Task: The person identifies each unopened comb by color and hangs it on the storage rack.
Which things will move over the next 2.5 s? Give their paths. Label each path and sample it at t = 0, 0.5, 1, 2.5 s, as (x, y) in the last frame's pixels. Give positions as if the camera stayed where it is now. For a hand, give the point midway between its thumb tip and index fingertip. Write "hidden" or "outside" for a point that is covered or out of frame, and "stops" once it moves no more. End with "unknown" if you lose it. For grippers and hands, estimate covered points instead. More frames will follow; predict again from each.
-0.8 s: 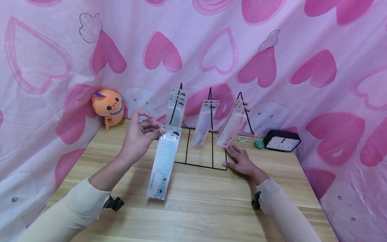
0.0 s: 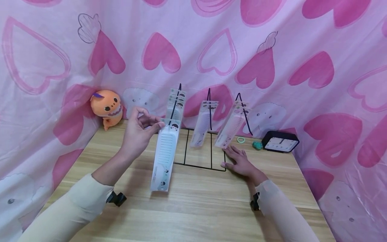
packaged light blue comb: (165, 156) (172, 140) (174, 133) (171, 128)
left hand: (156, 119) (162, 108) (163, 107) (160, 110)

